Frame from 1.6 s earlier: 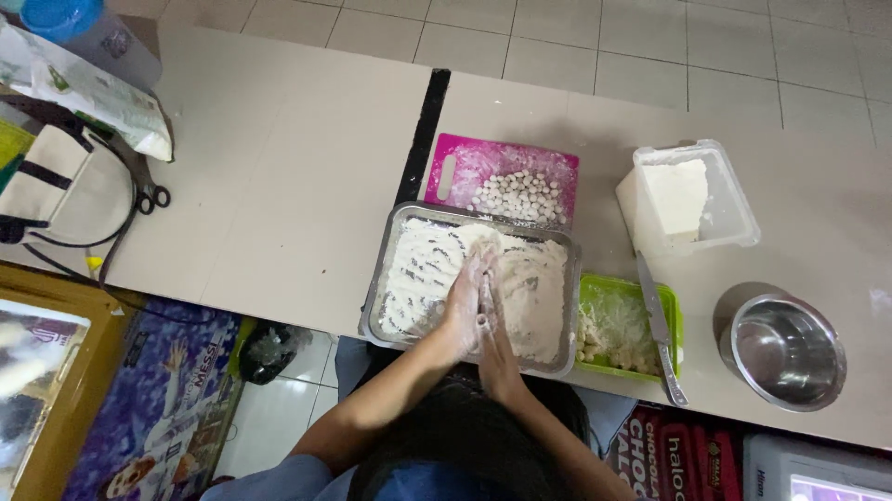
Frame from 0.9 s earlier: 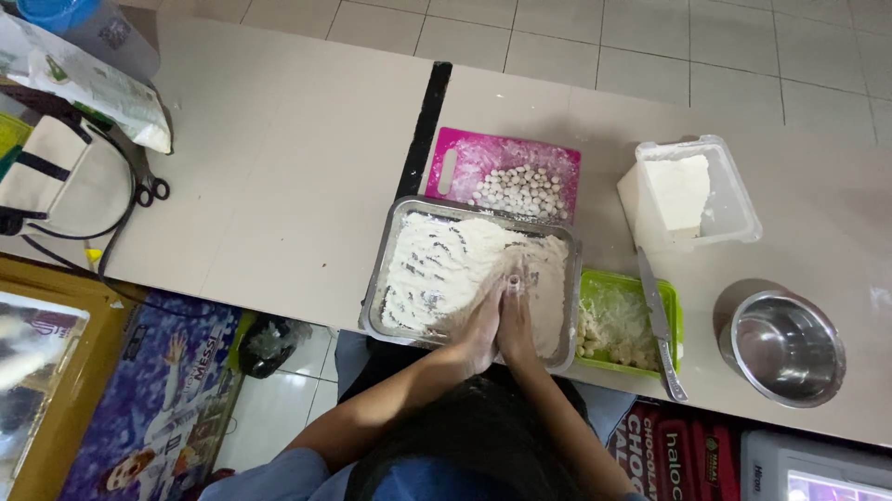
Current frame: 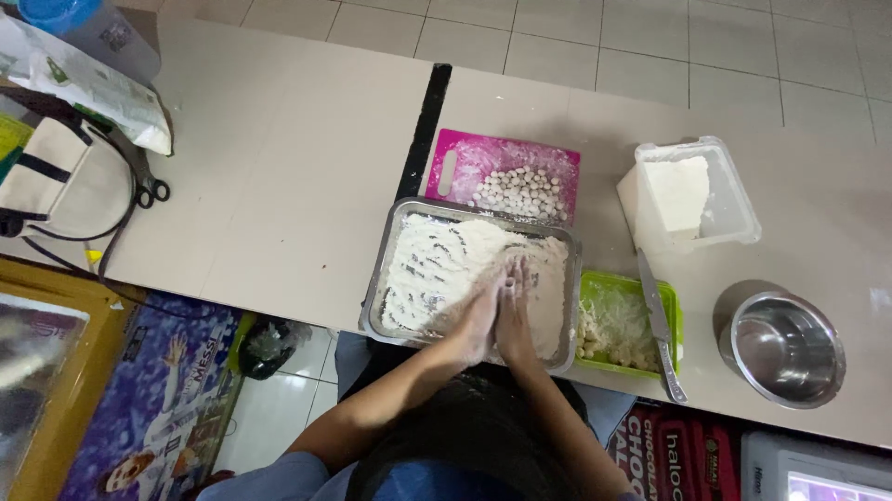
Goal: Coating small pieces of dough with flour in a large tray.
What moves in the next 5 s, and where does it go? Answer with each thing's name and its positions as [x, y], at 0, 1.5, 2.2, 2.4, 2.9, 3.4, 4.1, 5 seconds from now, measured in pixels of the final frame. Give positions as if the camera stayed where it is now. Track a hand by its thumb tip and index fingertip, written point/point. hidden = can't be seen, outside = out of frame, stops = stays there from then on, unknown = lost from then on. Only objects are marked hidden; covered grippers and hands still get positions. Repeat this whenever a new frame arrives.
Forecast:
small white dough pieces: [510, 283] [552, 204] hidden hidden hidden hidden hidden hidden
small white dough pieces: hidden hidden hidden hidden [467, 282] [509, 283] [490, 292] [496, 290]
left hand: [497, 270]/[524, 280] [461, 277]/[455, 271] [446, 309]/[443, 287] [442, 303]/[446, 293] [463, 268]/[468, 269] [489, 286]/[509, 285] [474, 269]/[505, 275] [477, 272]/[507, 286]
right hand: [509, 287]/[516, 265] [545, 204]/[542, 195] [532, 228]/[532, 211] [522, 259]/[522, 251] [513, 289]/[513, 276] [511, 278]/[522, 250] [493, 312]/[498, 272] [491, 298]/[503, 261]

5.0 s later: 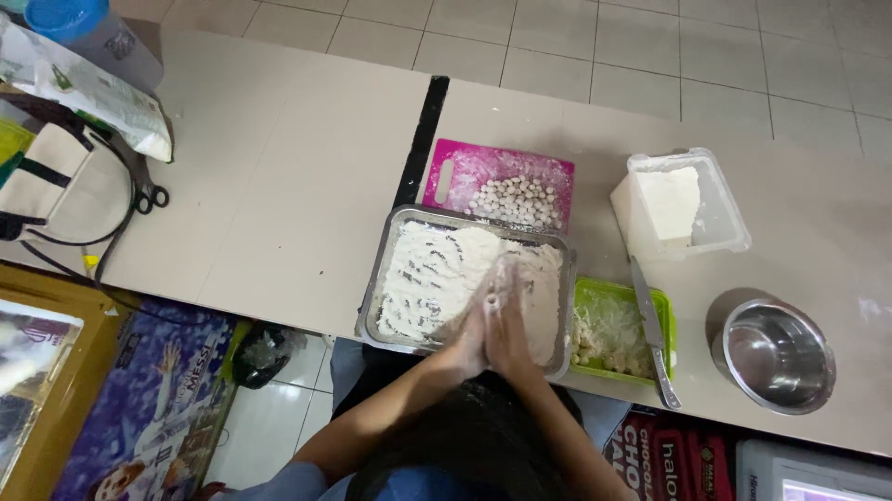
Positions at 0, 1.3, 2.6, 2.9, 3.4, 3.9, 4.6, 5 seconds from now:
small white dough pieces: [493, 299] [482, 294] [544, 202] hidden hidden hidden hidden hidden
small white dough pieces: hidden hidden hidden hidden hidden [439, 276] [478, 296] [486, 295]
left hand: [475, 281]/[504, 296] [463, 273]/[496, 270] [433, 274]/[439, 268] [446, 295]/[448, 286] [444, 295]/[446, 280] [443, 286]/[446, 267] [481, 292]/[497, 285] [483, 294]/[487, 272]
right hand: [489, 307]/[501, 271] [480, 306]/[489, 275] [546, 206]/[541, 190] [539, 205]/[532, 194] [466, 286]/[457, 272] [469, 284]/[463, 269] [504, 303]/[510, 288] [504, 301]/[515, 287]

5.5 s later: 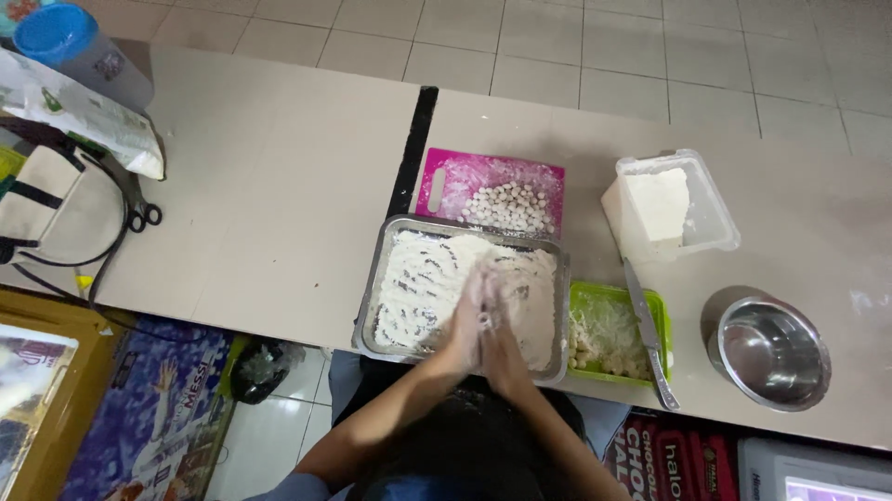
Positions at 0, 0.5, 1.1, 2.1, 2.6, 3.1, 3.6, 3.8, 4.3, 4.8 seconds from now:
small white dough pieces: [485, 316] [492, 314] [500, 311] [497, 311] [508, 301] [499, 317] [500, 299] [533, 244] [530, 205] hidden
left hand: [471, 274]/[492, 280] [472, 270]/[499, 271] [481, 292]/[499, 304] [479, 283]/[495, 284] [478, 294]/[495, 291] [486, 300]/[504, 299] [447, 277]/[471, 272] [456, 287]/[469, 284] [456, 293]/[462, 286] [454, 297]/[455, 285]
right hand: [479, 325]/[486, 282] [483, 324]/[492, 287] [479, 328]/[494, 293] [488, 314]/[505, 281] [484, 317]/[499, 284] [495, 320]/[500, 291] [498, 302]/[495, 298] [526, 239]/[521, 244] [528, 208]/[530, 200] [472, 266]/[454, 263]

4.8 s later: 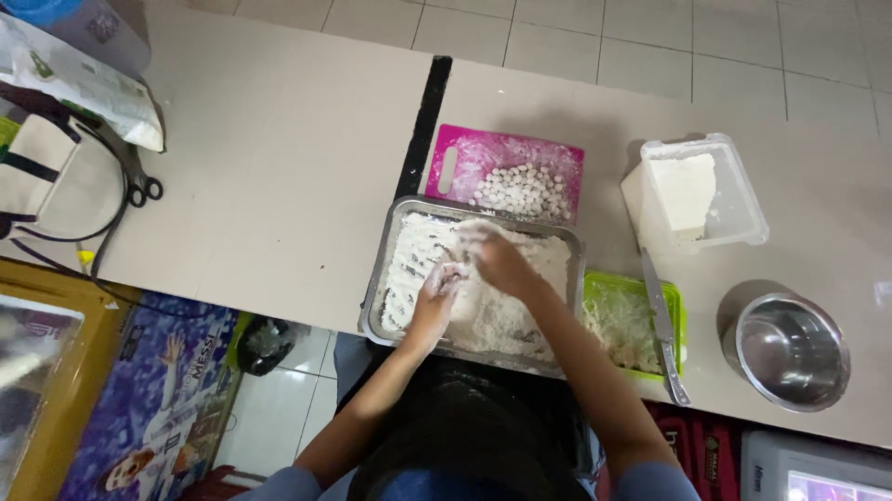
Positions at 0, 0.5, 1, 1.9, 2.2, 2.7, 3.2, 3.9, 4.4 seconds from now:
small white dough pieces: hidden [447, 278] [459, 280] [477, 280] [487, 286] [490, 308] [500, 301] [513, 291] [505, 289]
left hand: [459, 283]/[461, 271] [451, 272]/[446, 256] [458, 292]/[465, 267] [477, 268]/[488, 265] [484, 290]/[490, 268] [469, 269]/[479, 256] [483, 265]/[513, 264] [492, 286]/[510, 281] [486, 286]/[503, 289]
right hand: [479, 251]/[460, 247] [471, 300]/[463, 292] [502, 292]/[493, 281] [518, 306]/[508, 297] [513, 304]/[513, 287] [494, 316]/[496, 284] [493, 315]/[493, 288] [493, 294]/[503, 261] [496, 289]/[513, 260]

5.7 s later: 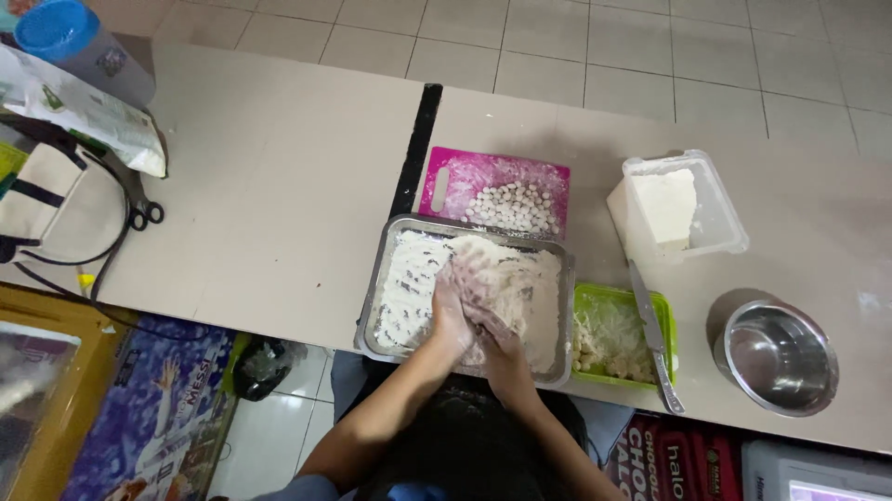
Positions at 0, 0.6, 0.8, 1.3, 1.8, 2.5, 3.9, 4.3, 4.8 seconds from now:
small white dough pieces: [474, 306] [537, 204] [534, 199] hidden hidden hidden hidden hidden hidden
small white dough pieces: hidden hidden hidden hidden [481, 305] [488, 307] [505, 297] [484, 316] [485, 315]
left hand: [439, 271]/[469, 257] [453, 290]/[464, 285] [459, 291]/[469, 286] [465, 293]/[476, 288] [477, 301]/[489, 296] [481, 287]/[489, 283] [480, 288]/[502, 282] [467, 270]/[488, 272] [467, 273]/[480, 270]
right hand: [480, 332]/[469, 311] [534, 201]/[534, 201] [532, 197]/[537, 197] [513, 281]/[525, 281] [516, 279]/[522, 277] [509, 298]/[507, 295] [510, 300]/[513, 272] [491, 305]/[502, 278] [485, 331]/[485, 293]

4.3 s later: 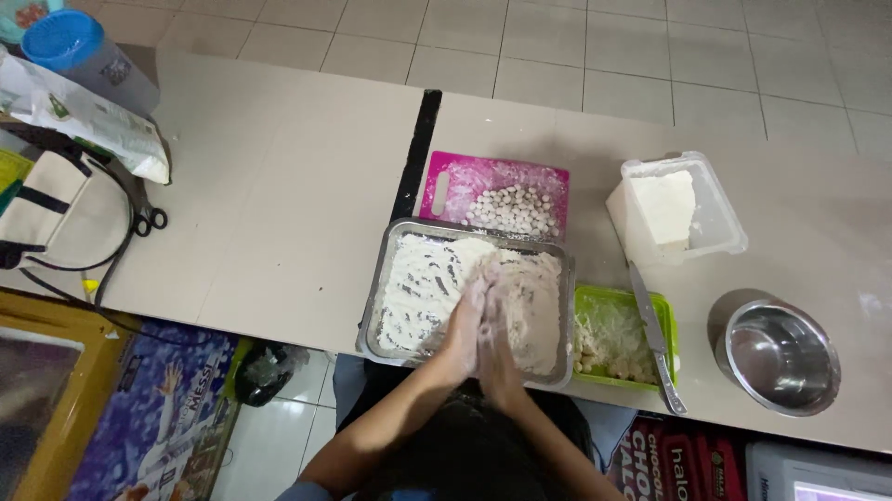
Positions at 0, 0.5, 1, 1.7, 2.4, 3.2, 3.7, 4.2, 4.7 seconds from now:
small white dough pieces: [486, 320] [488, 320] [481, 317] [492, 298] [458, 295] [522, 200] hidden hidden hidden
left hand: [469, 275]/[490, 277] [470, 277]/[482, 275] [469, 282]/[481, 289] [471, 291]/[487, 283] [435, 267]/[465, 253] [442, 286]/[453, 280] [443, 290]/[451, 284] stops
right hand: [493, 310]/[504, 283] [488, 335]/[488, 297] [488, 314]/[497, 284] [488, 306]/[503, 276] [475, 319]/[463, 300] [523, 212]/[527, 206] [484, 268]/[482, 262] [475, 319]/[481, 312] [480, 323]/[480, 316]

